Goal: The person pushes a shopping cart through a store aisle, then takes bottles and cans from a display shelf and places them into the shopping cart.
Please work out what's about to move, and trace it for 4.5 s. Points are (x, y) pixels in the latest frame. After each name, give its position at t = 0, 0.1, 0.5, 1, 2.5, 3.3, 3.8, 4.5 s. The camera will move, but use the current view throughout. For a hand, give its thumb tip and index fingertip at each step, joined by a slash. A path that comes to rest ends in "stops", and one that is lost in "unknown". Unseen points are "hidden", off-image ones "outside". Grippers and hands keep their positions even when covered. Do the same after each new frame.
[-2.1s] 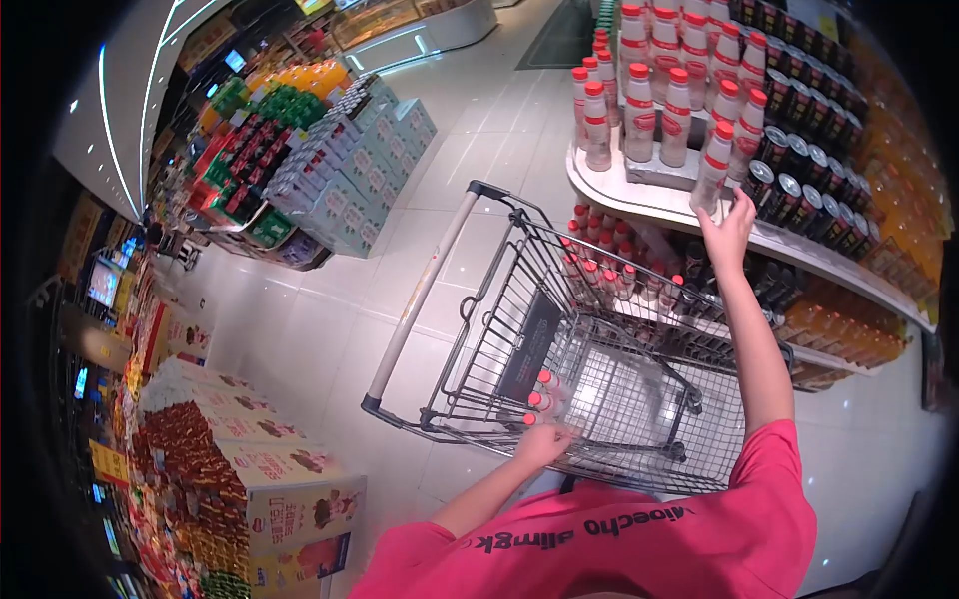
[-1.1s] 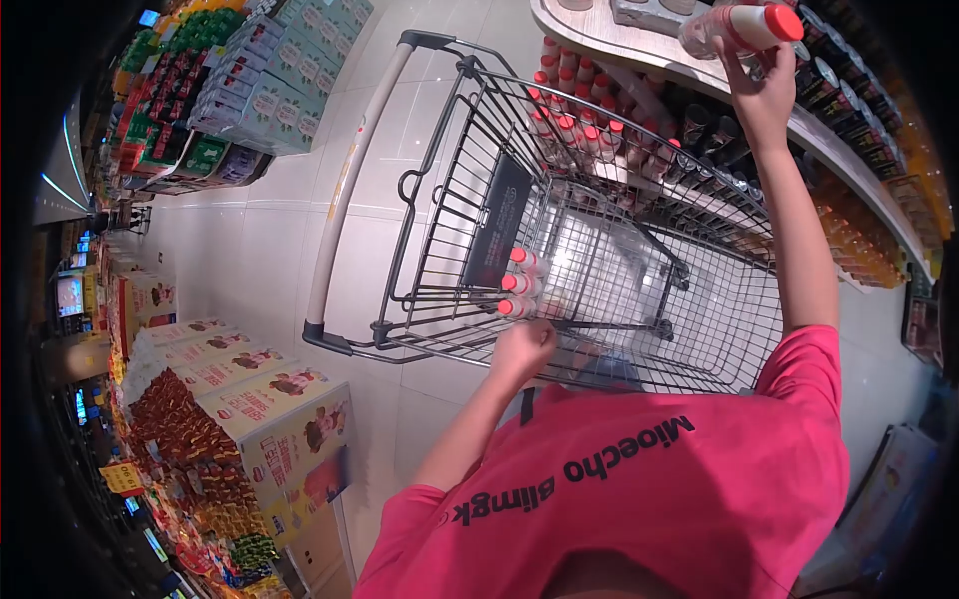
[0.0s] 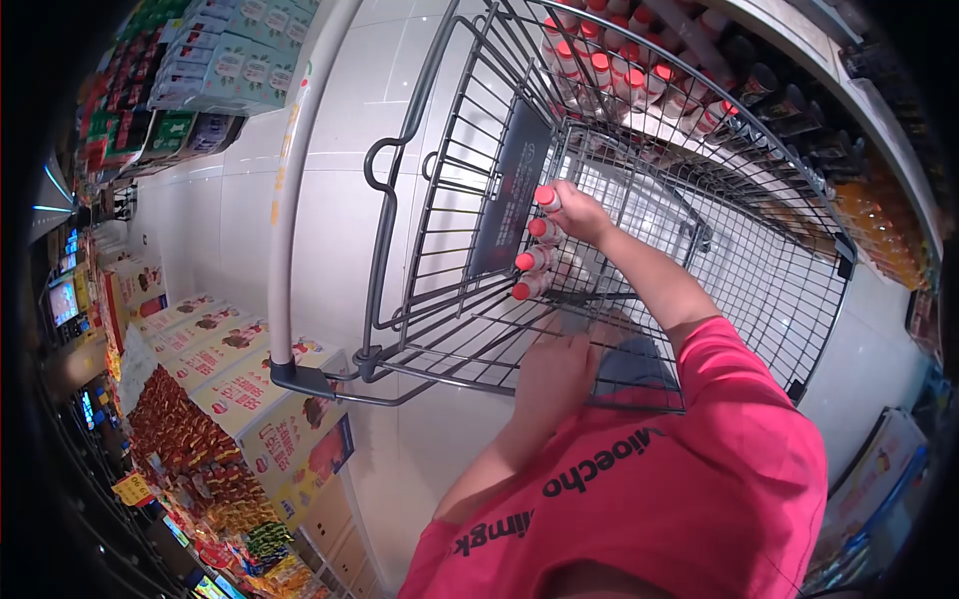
metal shopping cart: (599, 217) (600, 218) (600, 224) (611, 210) (640, 201) (668, 220) (669, 232) (601, 222)
left hand: (592, 351)/(579, 356) (592, 352)/(580, 355) (586, 349)/(578, 350) (585, 344)/(570, 339) outside unknown
right hand: (552, 214)/(552, 192) (553, 216)/(551, 196) (562, 221)/(552, 187) (666, 343)/(669, 320) (678, 380)/(680, 360) (689, 369)/(690, 353) (739, 354)/(750, 324) (587, 159)/(595, 122)

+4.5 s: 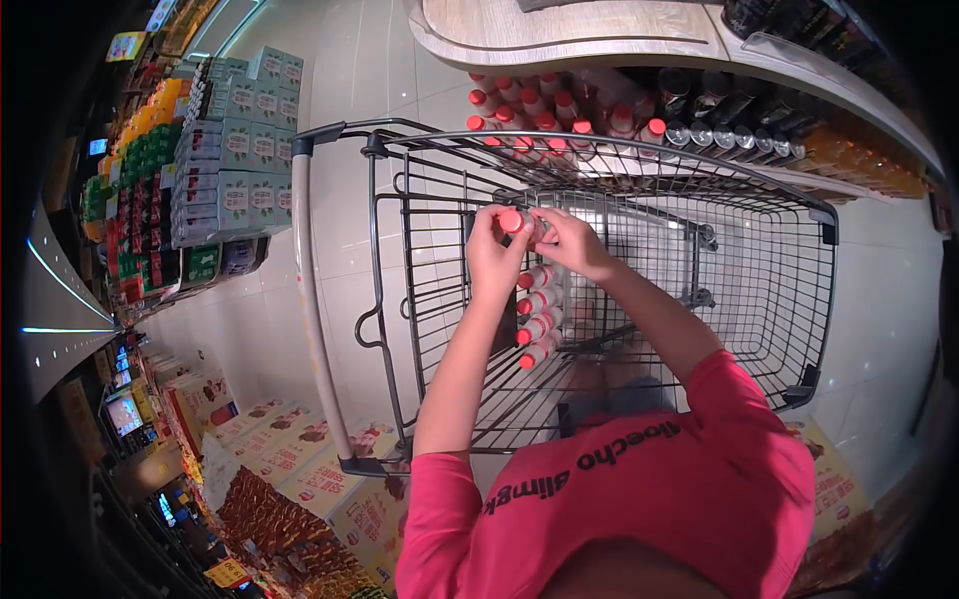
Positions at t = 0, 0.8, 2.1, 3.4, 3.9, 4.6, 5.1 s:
metal shopping cart: (577, 285) (577, 285) (614, 306) (625, 298) (623, 289) (629, 278) (629, 272)
clear bottle with red cap: (524, 226) (550, 261) stops
left hand: (529, 227)/(508, 213) (548, 263)/(542, 249) (558, 280)/(545, 259) (556, 402)/(551, 380) (567, 374)/(570, 352) outside unknown
right hand: (538, 249)/(536, 213) (559, 267)/(553, 245) (733, 400)/(735, 396) (698, 395)/(696, 382) (700, 392)/(698, 383) (702, 402)/(704, 389) (700, 400)/(704, 383)

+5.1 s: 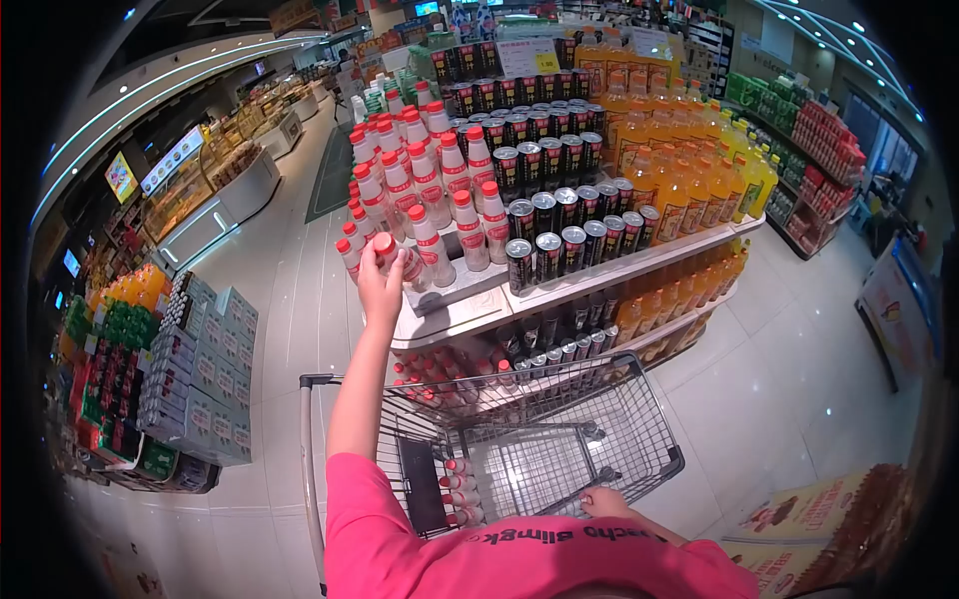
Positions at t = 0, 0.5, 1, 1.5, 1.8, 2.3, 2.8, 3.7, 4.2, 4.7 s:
metal shopping cart: (502, 449) (471, 463) (471, 463) (479, 461) (476, 464) (479, 458) (487, 455) (513, 469) stops
clear bottle with red cap: (402, 262) (505, 471) (450, 452) (444, 446) (443, 442) (442, 448) (448, 451) (460, 458) stops
left hand: (402, 255)/(383, 239) (512, 470)/(499, 454) (460, 447)/(451, 444) (448, 447)/(440, 444) (448, 442)/(439, 439) (448, 447)/(439, 445) (458, 444)/(445, 413) outside outside unknown
right hand: (583, 505)/(583, 496) (511, 487)/(498, 458) (518, 485)/(513, 463) (563, 514)/(561, 508) (571, 511)/(571, 502) (583, 508)/(583, 499) (587, 509)/(586, 503) (605, 500)/(605, 497) stops

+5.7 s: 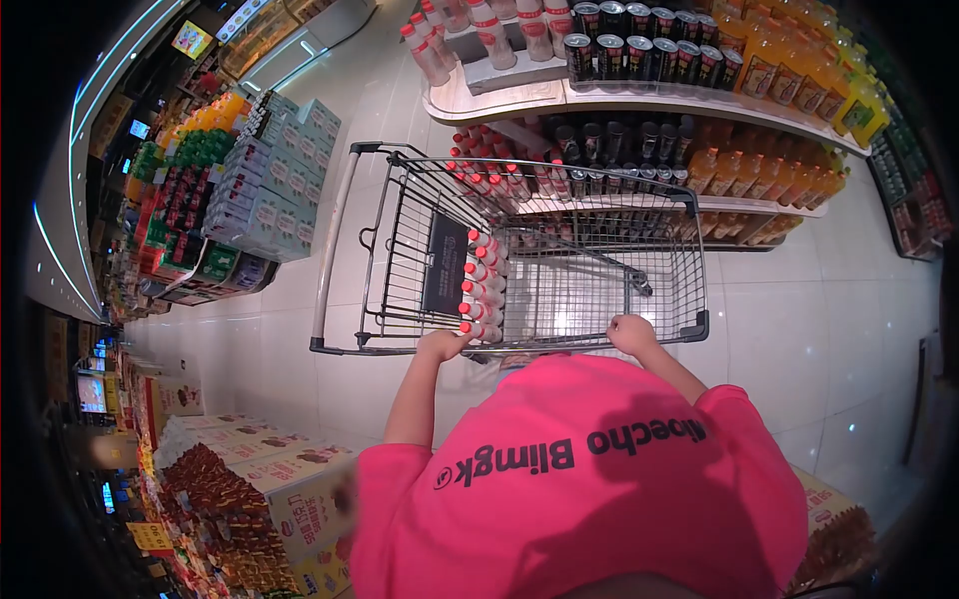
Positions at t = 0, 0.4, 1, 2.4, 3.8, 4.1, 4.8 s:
metal shopping cart: (524, 262) (526, 266) (525, 278) (529, 282) (532, 279) (532, 289) (545, 300)
left hand: (476, 334)/(455, 352) (478, 339)/(459, 361) (485, 361)/(463, 367) (516, 299)/(516, 287) (542, 387)/(517, 378) (546, 389)/(517, 385) (556, 399)/(525, 395)
right hand: (611, 331)/(615, 332) (612, 337)/(616, 337) (621, 353)/(623, 353) (632, 342)/(631, 342) (629, 354)/(632, 353) (633, 353)/(637, 353) (641, 353)/(647, 353)

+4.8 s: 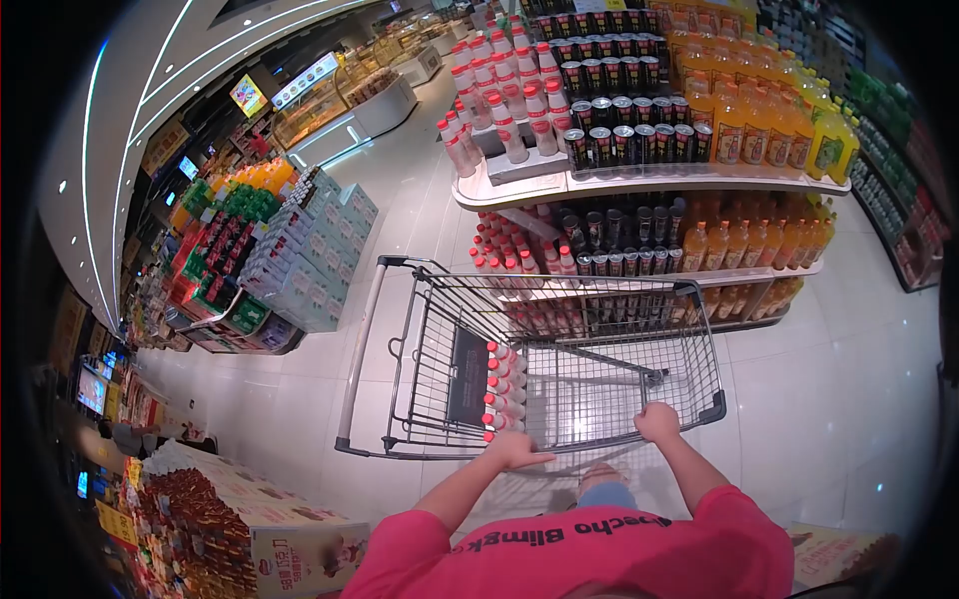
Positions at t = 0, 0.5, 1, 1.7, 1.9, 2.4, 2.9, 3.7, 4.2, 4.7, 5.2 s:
metal shopping cart: (547, 367) (562, 373) (589, 380) (623, 378) (629, 372) (649, 354) (647, 347) (647, 328) (678, 321) (691, 321) (687, 325)
left hand: (553, 457)/(525, 456) (566, 467)/(536, 464) (591, 474)/(556, 470) (638, 466)/(596, 465) (654, 454)/(612, 456) (670, 447)/(631, 449) (681, 432)/(638, 440) (701, 416)/(659, 423) (710, 411)/(670, 419) (705, 410)/(672, 418) (707, 409)/(677, 414)
right hand: (639, 416)/(646, 418) (653, 426)/(657, 428) (679, 425)/(683, 425) (715, 416)/(715, 414) (724, 405)/(724, 403) (737, 396)/(737, 395) (741, 386)/(743, 387) (755, 377)/(756, 377) (763, 370)/(765, 371) stops

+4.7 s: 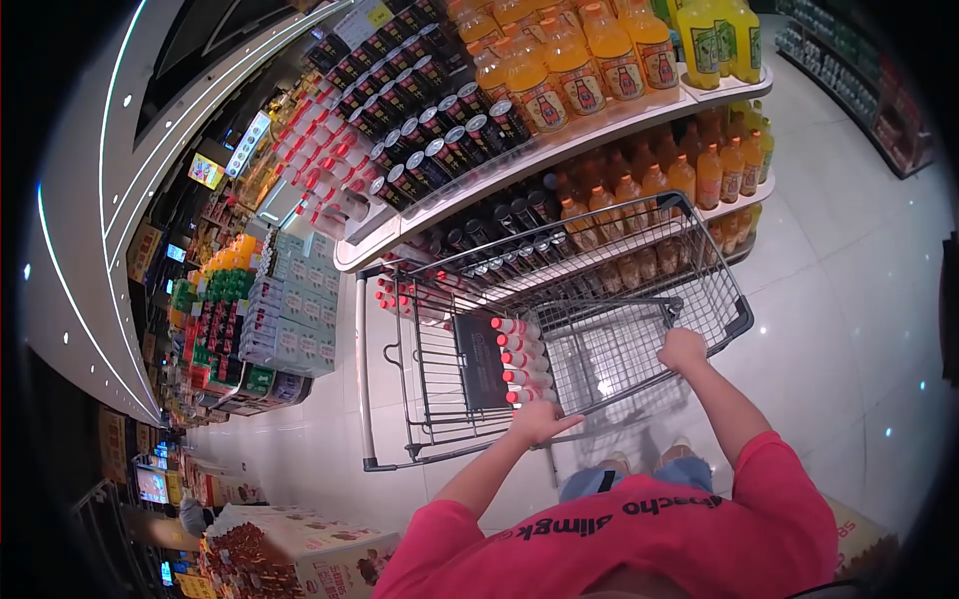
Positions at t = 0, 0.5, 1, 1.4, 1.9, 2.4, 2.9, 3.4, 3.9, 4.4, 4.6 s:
metal shopping cart: (557, 329) (561, 330) (558, 332) (555, 332) (555, 327) (537, 330) (537, 332) (559, 317) (565, 324) (551, 319) (551, 319)
right hand: (667, 352)/(673, 350) (663, 351)/(673, 348) (665, 347)/(674, 347) (665, 347)/(675, 349) (663, 347)/(672, 348) (660, 347)/(670, 350) (661, 340)/(671, 344) (661, 318)/(658, 317) (822, 120)/(747, 39) unknown

